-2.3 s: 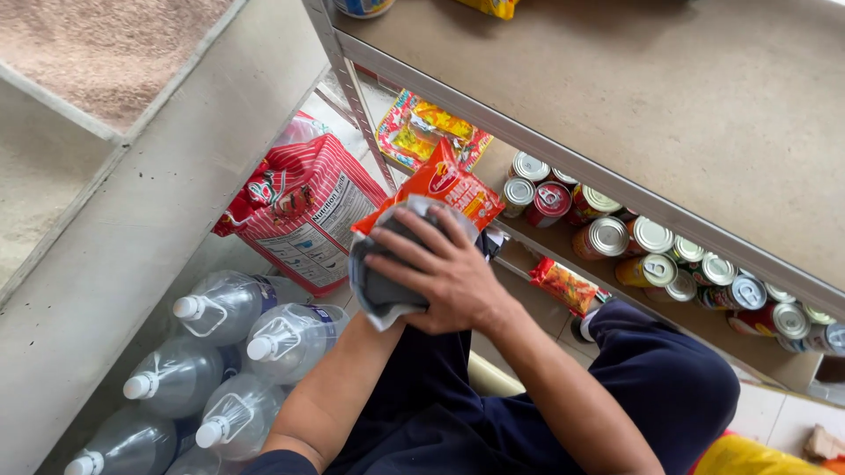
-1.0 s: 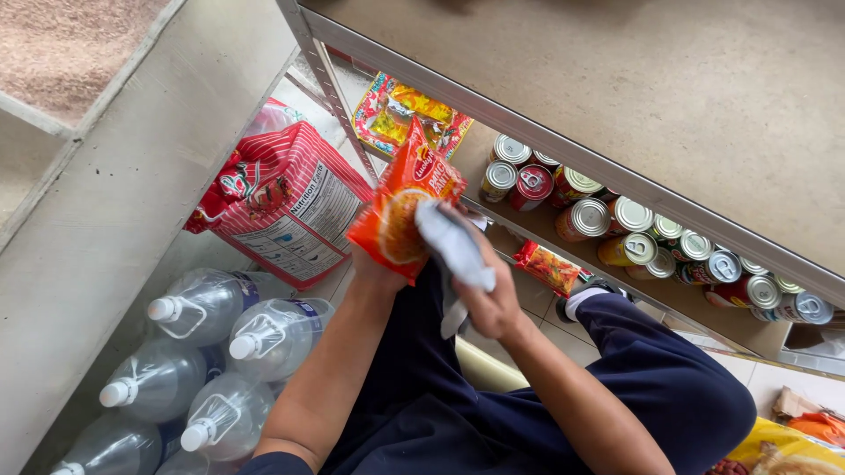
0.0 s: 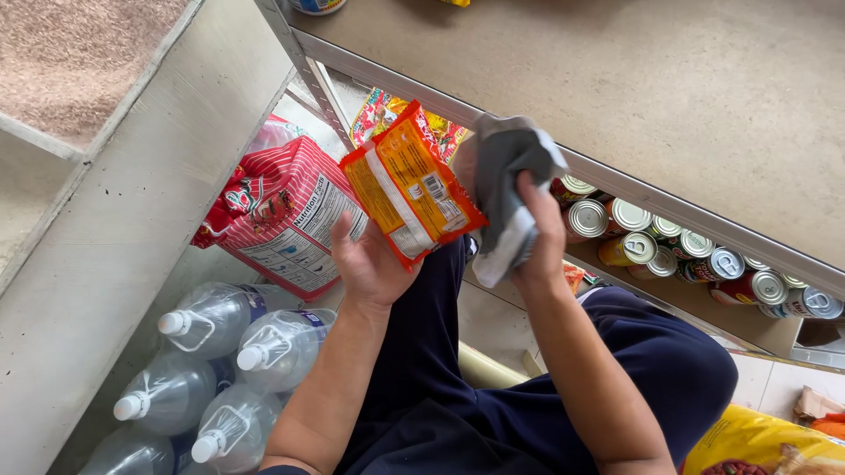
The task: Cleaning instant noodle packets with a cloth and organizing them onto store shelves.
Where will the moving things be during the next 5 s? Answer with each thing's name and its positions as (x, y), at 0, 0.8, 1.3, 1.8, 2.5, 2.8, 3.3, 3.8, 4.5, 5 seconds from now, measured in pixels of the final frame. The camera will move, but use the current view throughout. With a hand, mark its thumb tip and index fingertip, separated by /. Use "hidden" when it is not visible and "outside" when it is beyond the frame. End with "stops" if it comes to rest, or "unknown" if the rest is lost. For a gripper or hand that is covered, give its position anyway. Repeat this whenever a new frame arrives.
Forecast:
orange-red instant noodle packet: (411, 186) (410, 191) (437, 190) (422, 247) (427, 189) (426, 239) (426, 229) (410, 232) (409, 246) (408, 239)
grey and white cloth: (510, 191) (394, 250) (409, 223) (422, 198) (405, 229) (441, 186) (443, 175) (421, 197) (413, 196) (425, 201)
left hand: (343, 213)/(395, 179) (333, 210)/(404, 186) (348, 208)/(421, 177) (359, 201)/(415, 171) (340, 199)/(415, 186) (351, 204)/(442, 190) (350, 195)/(442, 182) (337, 197)/(426, 181) (342, 202)/(406, 174) (339, 197)/(420, 177)
right hand: (533, 178)/(503, 171) (401, 300)/(361, 251) (401, 269)/(382, 214) (418, 242)/(405, 186) (404, 274)/(379, 230) (440, 232)/(430, 181) (438, 223)/(435, 167) (424, 244)/(422, 177) (405, 245)/(409, 178) (419, 253)/(424, 178)

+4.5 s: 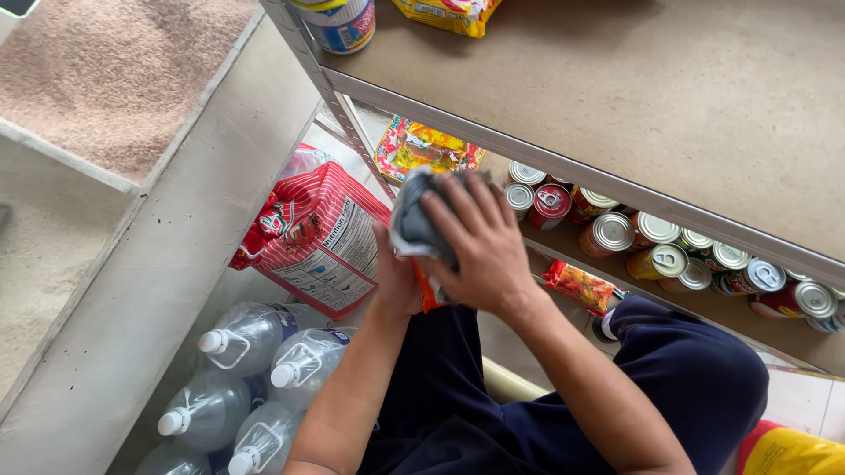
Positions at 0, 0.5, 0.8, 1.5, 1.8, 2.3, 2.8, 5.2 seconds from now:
orange-red instant noodle packet: (428, 264) (428, 257) (429, 212) (411, 206) (462, 48) outside outside outside
grey and white cloth: (429, 215) (440, 220) (431, 261) (457, 317) (522, 301) (527, 306) (525, 303) (567, 269)
left hand: (364, 224)/(424, 196) (362, 220)/(437, 199) (346, 214)/(440, 205) (384, 208)/(399, 177) (462, 80)/(435, 16) outside (459, 15)/outside unknown
right hand: (423, 262)/(424, 198) (436, 269)/(438, 198) (442, 302)/(421, 237) (483, 331)/(454, 296) (540, 315)/(514, 272) (532, 313)/(515, 283) (530, 309)/(516, 278) (570, 292)/(565, 274)

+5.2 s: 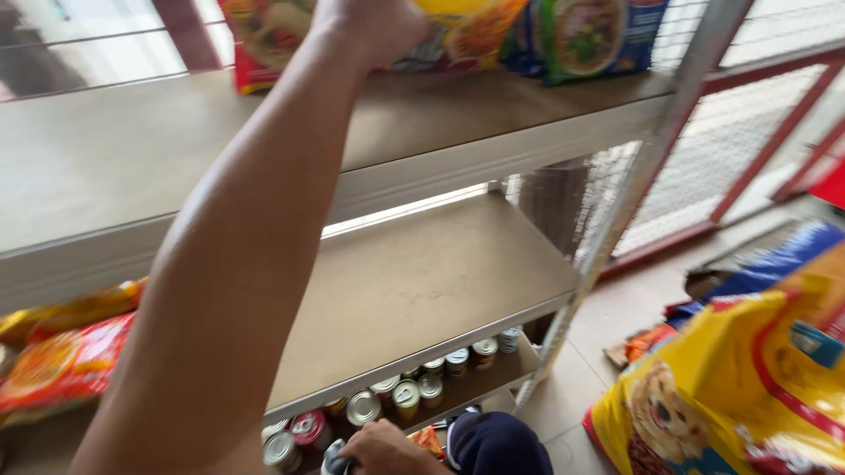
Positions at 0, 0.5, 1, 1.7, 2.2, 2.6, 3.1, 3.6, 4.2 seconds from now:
grey and white cloth: (338, 459) (349, 465) outside (298, 473) (252, 464) outside outside outside outside
yellow pancit canton packet: (452, 34) (153, 160) outside outside outside outside outside outside outside
left hand: (430, 28)/(410, 15) outside outside outside outside outside outside outside outside
right hand: (354, 474)/(340, 464) (351, 468)/(330, 452) outside/(324, 467) (305, 463)/(285, 474) (289, 425)/(242, 442) outside outside outside outside

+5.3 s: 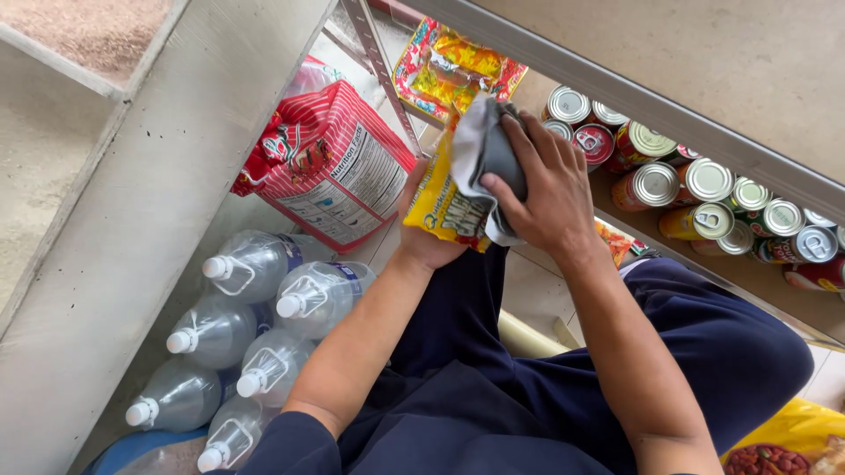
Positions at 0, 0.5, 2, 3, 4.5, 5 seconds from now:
grey and white cloth: (488, 165) (456, 180) (446, 180) (457, 173) (455, 180) (445, 212)
yellow pancit canton packet: (446, 185) (423, 203) (407, 193) (423, 205) (419, 200) (412, 171)
left hand: (421, 163)/(471, 146) (438, 191)/(484, 163) (388, 170)/(433, 136) (386, 173)/(433, 139) (394, 164)/(440, 133) (414, 179)/(444, 160)
right hand: (473, 193)/(498, 128) (443, 209)/(459, 140) (426, 227)/(433, 144) (439, 215)/(436, 148) (437, 209)/(444, 140) (429, 239)/(422, 186)

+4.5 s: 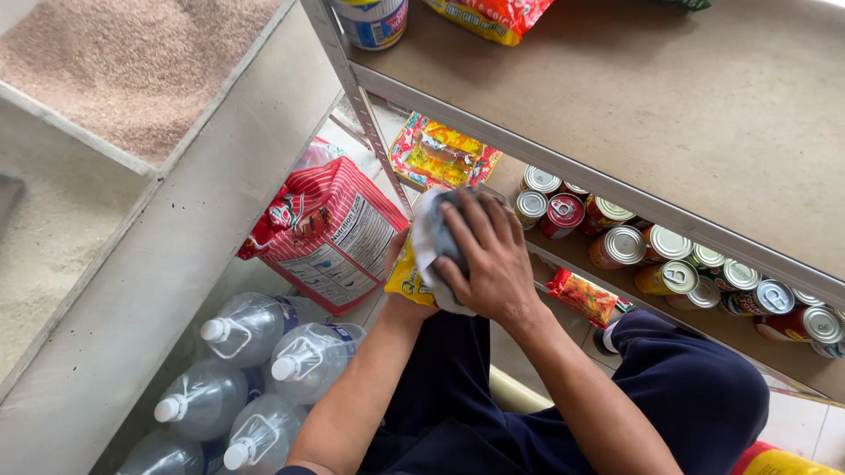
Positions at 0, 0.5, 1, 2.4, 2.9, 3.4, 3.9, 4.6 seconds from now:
grey and white cloth: (446, 247) (437, 275) (451, 273) (508, 261) (509, 254) (542, 254) (514, 250) (444, 264)
yellow pancit canton packet: (415, 264) (409, 238) (418, 258) (436, 249) (431, 275) (372, 253) (440, 265) (413, 260)
left hand: (393, 232)/(435, 207) (410, 245)/(438, 229) (437, 240)/(456, 222) (357, 244)/(412, 220) (364, 248)/(437, 240) (331, 251)/(384, 207) (390, 243)/(458, 223) (393, 246)/(443, 224)
right hand: (430, 271)/(438, 214) (422, 298)/(418, 251) (449, 268)/(463, 225) (536, 230)/(513, 219) (539, 228)/(511, 213) (571, 222)/(537, 203) (528, 248)/(526, 208) (425, 273)/(460, 224)

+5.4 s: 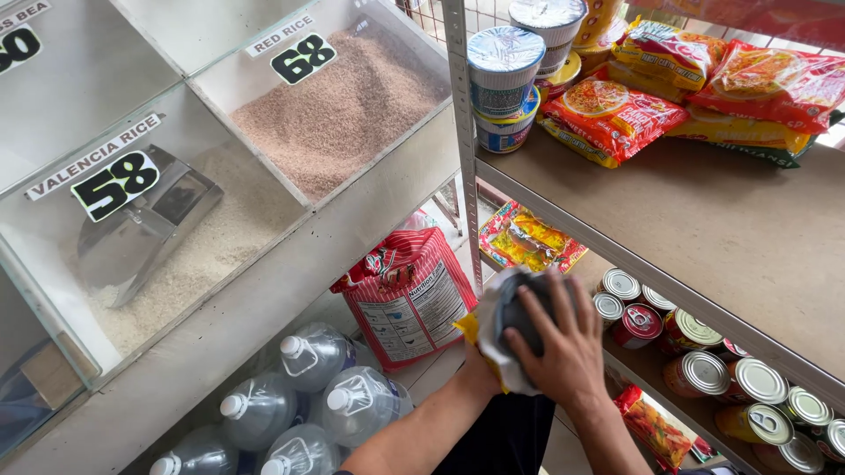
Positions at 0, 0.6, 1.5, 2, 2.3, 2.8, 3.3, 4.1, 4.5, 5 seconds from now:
grey and white cloth: (519, 326) (491, 353) (484, 353) (505, 328) (501, 327) (476, 338) (538, 309) (520, 317) (511, 316) (498, 324)
yellow pancit canton packet: (478, 330) (530, 304) (526, 301) (461, 324) (507, 280) (514, 292) (498, 314) (468, 323) (521, 270) (512, 291)
left hand: (506, 315)/(544, 295) (460, 378)/(466, 324) (459, 357)/(488, 309) (486, 322)/(531, 294) (479, 347)/(488, 301) (454, 363)/(469, 307) (490, 298)/(530, 291) (493, 310)/(527, 293) (483, 304)/(510, 288) (473, 308)/(502, 301)
right hand: (505, 337)/(521, 290) (459, 390)/(464, 331) (469, 384)/(475, 326) (485, 354)/(513, 296) (482, 354)/(492, 300) (454, 371)/(466, 311) (528, 318)/(560, 283) (497, 338)/(520, 296) (492, 331)/(500, 297) (466, 358)/(475, 310)

